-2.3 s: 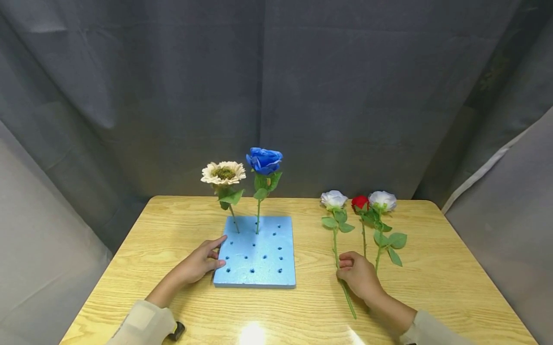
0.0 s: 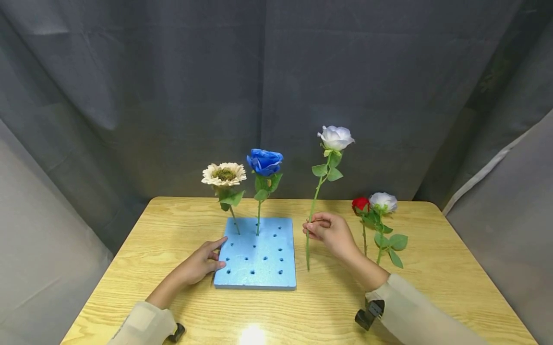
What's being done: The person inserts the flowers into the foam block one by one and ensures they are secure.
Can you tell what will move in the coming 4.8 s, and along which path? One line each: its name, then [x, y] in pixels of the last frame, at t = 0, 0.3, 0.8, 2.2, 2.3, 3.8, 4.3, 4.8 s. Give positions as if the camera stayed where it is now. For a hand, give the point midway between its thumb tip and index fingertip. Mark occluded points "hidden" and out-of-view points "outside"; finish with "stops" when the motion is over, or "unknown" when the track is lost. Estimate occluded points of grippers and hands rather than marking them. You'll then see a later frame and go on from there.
white rose with leafy stem: [319, 185] [312, 177] [301, 168] [292, 176] stops
right hand: [316, 222] [307, 216] [294, 207] [282, 210] [282, 210] [281, 215] stops

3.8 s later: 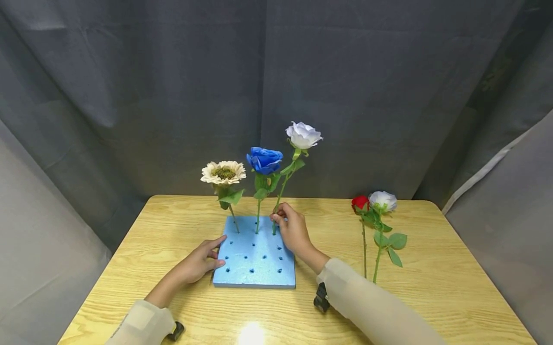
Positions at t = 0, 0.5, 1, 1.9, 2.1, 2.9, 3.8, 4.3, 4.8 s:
right hand: [281, 214] [281, 214] [281, 215] [298, 223] [302, 225] [330, 232] [363, 236] [369, 241] [368, 243]

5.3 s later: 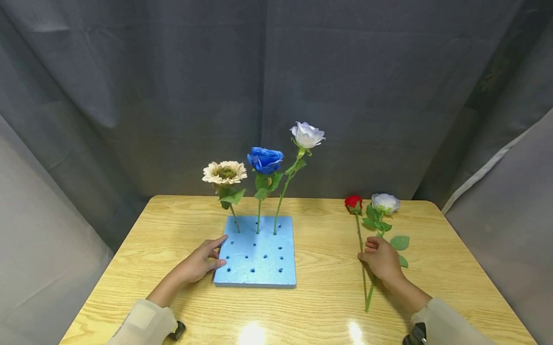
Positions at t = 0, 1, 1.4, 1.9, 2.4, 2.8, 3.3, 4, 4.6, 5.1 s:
red rose: [359, 238] [362, 235] [362, 227] [358, 219] [352, 211] [344, 205] [329, 198] [299, 193] [272, 195] [257, 198]
right hand: [368, 245] [367, 241] [366, 238] [361, 231] [353, 227] [345, 224] [329, 220] [301, 216] [276, 217] [261, 218]

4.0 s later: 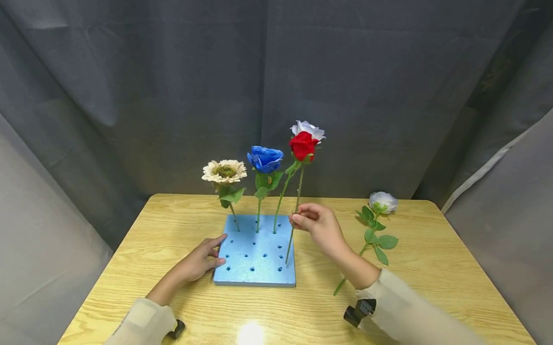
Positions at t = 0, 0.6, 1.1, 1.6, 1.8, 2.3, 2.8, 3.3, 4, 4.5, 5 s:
red rose: [299, 192] [272, 194] [257, 197] [251, 197] [247, 198] stops
right hand: [300, 215] [275, 216] [260, 217] [256, 217] [253, 220] [252, 222] stops

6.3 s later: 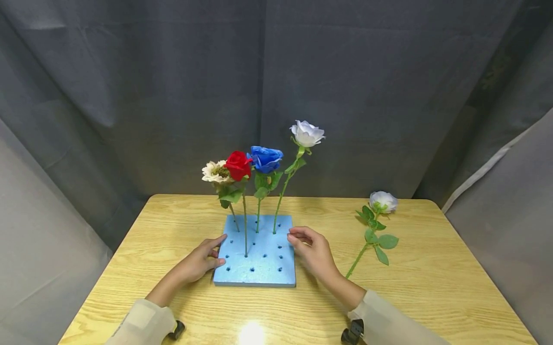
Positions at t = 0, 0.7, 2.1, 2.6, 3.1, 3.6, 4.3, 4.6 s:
right hand: [296, 232] [325, 237] [367, 247] [370, 247] [367, 245] [363, 242] [361, 240] [367, 236]

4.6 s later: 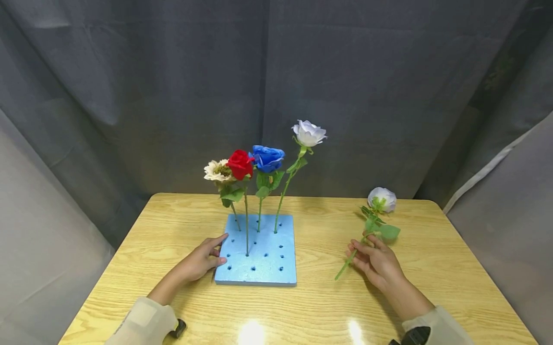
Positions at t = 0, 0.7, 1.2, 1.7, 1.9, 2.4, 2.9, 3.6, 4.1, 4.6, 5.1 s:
white rose with broad leaves: [370, 227] [362, 222] [359, 200] [345, 185] [340, 181] [315, 184] [303, 190] [294, 194] stops
right hand: [367, 236] [356, 234] [346, 226] [331, 216] [324, 215] [304, 216] [296, 220] [291, 227] stops

